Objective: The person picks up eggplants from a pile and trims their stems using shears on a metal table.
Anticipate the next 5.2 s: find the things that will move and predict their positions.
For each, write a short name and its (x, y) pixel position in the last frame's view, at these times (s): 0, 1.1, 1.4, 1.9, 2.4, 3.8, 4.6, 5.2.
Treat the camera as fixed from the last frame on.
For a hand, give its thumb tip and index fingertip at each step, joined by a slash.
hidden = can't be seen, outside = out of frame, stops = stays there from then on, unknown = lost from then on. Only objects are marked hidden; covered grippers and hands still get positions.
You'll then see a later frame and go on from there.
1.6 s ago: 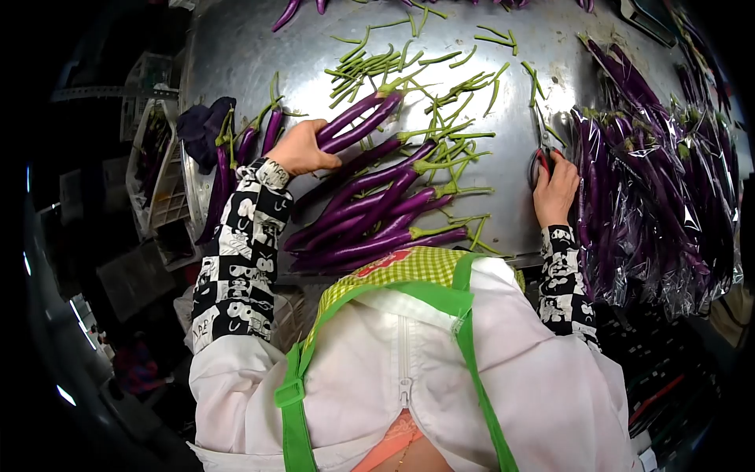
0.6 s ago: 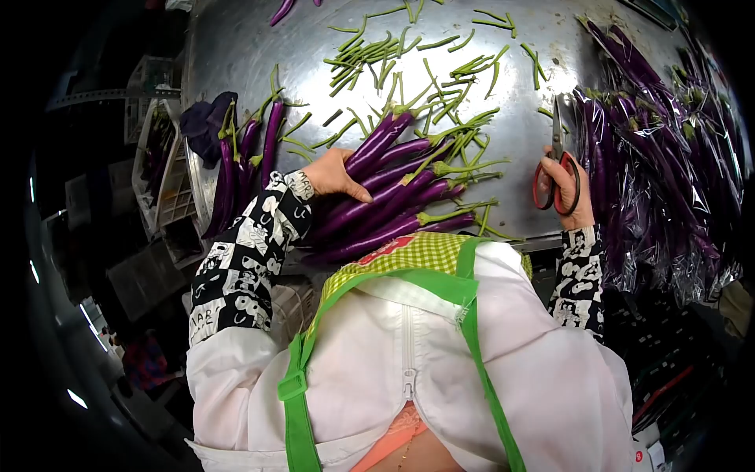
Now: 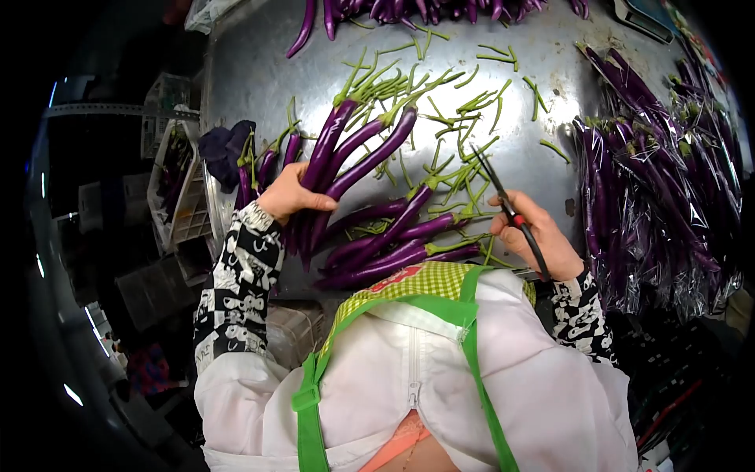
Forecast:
red and black shears: (510, 210) (486, 192) (451, 193) (451, 183) (419, 168) (551, 164) stops
bunch of purple eggplants: (340, 163) (339, 179) (346, 187) (344, 191) (362, 180) (369, 126) (402, 104) (383, 105)
long purple eggplant: hidden hidden hidden hidden hidden (329, 154) (311, 143) (334, 138)
left hand: (333, 209)/(335, 179) (329, 239)/(334, 198) (340, 238)/(340, 194) (336, 237)/(333, 205) (354, 236)/(346, 206) (344, 160)/(356, 127) (327, 134)/(336, 104) (366, 134)/(361, 114)
right hand: (496, 229)/(491, 199) (474, 202)/(481, 208) (443, 201)/(435, 206) (435, 193)/(449, 205) (406, 149)/(403, 164) (366, 177)/(363, 169) (401, 156)/(393, 137) (397, 183)/(383, 155)

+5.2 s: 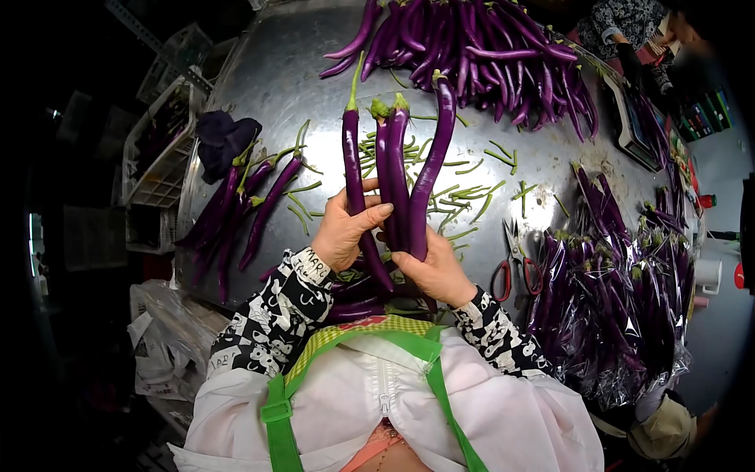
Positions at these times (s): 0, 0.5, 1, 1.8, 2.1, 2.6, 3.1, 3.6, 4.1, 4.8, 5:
red and black shears: (516, 260) (516, 260) (516, 260) (516, 260) (516, 260) (508, 264) (506, 264) (503, 290) (499, 302) (450, 299) (442, 295)
bunch of purple eggplants: (408, 183) (404, 180) (424, 198) hidden hidden hidden hidden hidden hidden hidden hidden
long purple eggplant: (355, 195) (355, 198) (352, 184) (327, 197) (306, 201) (352, 264) (327, 235) (358, 261) (362, 260) (327, 233) (333, 241)
bunch of purple eggplants: hidden hidden hidden (343, 271) (343, 271) (365, 276) (339, 247) (369, 276) (372, 273) (349, 259) (355, 267)
left hand: (388, 205)/(385, 181) (384, 209)/(385, 186) (373, 189)/(374, 179) (308, 164)/(331, 159) (304, 177)/(325, 178) (350, 295)/(340, 273) (321, 268)/(319, 241) (348, 301)/(356, 255) (334, 293)/(358, 249) (323, 286)/(323, 239) (327, 294)/(329, 247)
right hand: (397, 255)/(392, 226) (396, 255)/(394, 222) (401, 241)/(401, 222) (515, 10)/(520, 18) (525, 81)/(534, 72) (505, 283)/(519, 271) (499, 288)/(519, 272) (491, 298)/(514, 283) (485, 308)/(496, 293) (435, 313)/(443, 290) (424, 309)/(431, 290)

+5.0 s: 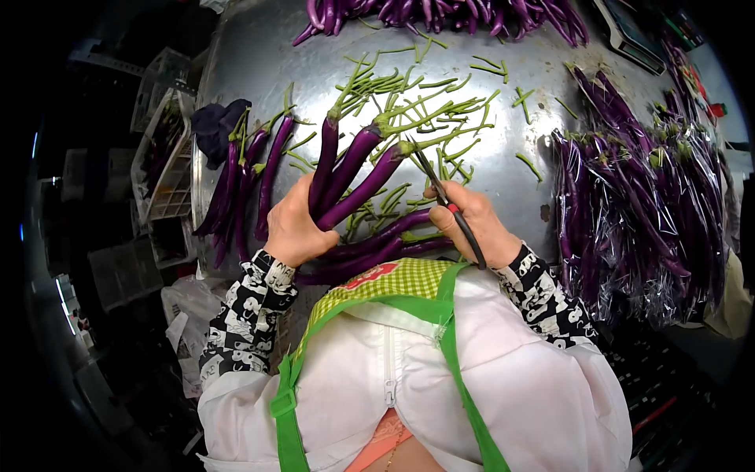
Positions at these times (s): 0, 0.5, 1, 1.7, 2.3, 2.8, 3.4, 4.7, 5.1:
red and black shears: (448, 203) (446, 208) (439, 187) (443, 166) (456, 172) (467, 157) hidden (510, 157) (515, 160)
bunch of purple eggplants: (342, 182) (336, 171) (342, 169) (361, 188) (358, 203) (353, 195) (302, 155) hidden hidden
left hand: (328, 225)/(320, 176) (311, 204)/(303, 157) (315, 204)/(309, 157) (334, 226)/(331, 177) (334, 247)/(342, 195) (330, 242)/(349, 193) (296, 145)/(323, 107) (345, 261)/(351, 225) (342, 266)/(356, 226)
right hand: (427, 214)/(433, 196) (440, 204)/(425, 223) (425, 179)/(422, 208) (422, 163)/(433, 175) (440, 172)/(442, 182) (445, 149)/(444, 158) (458, 160)/(476, 130) outside (516, 171)/(529, 158)

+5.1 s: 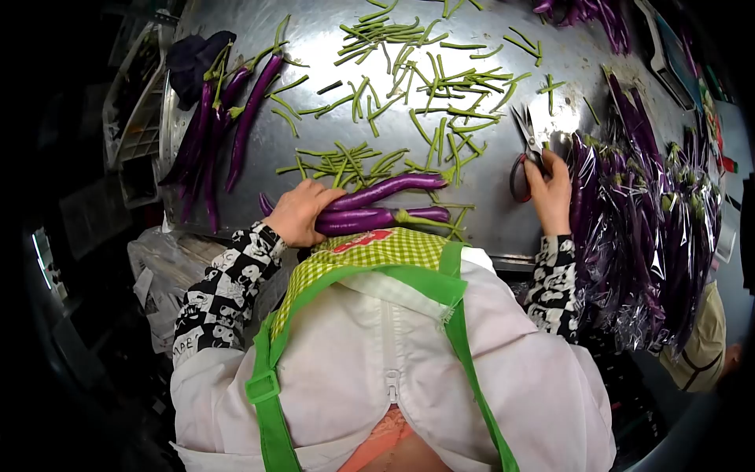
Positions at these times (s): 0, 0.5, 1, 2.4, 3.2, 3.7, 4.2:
red and black shears: (531, 153) (535, 152) (546, 157) (453, 199) (442, 177) (503, 177) (467, 142)
bunch of purple eggplants: (363, 208) (352, 114) (407, 160) (347, 151) (347, 158) (290, 158) (301, 173)
left hand: (322, 234)/(342, 192) (339, 150)/(337, 126) (377, 184)/(368, 158) (315, 188)/(298, 159) (320, 186)/(323, 126) (259, 205)/(312, 155) (264, 231)/(319, 175)
right hand: (529, 164)/(544, 153) (529, 159)/(553, 149) (539, 171)/(557, 157) (439, 197)/(432, 198) (424, 171)/(426, 179) (502, 161)/(481, 164) (468, 131)/(435, 131)

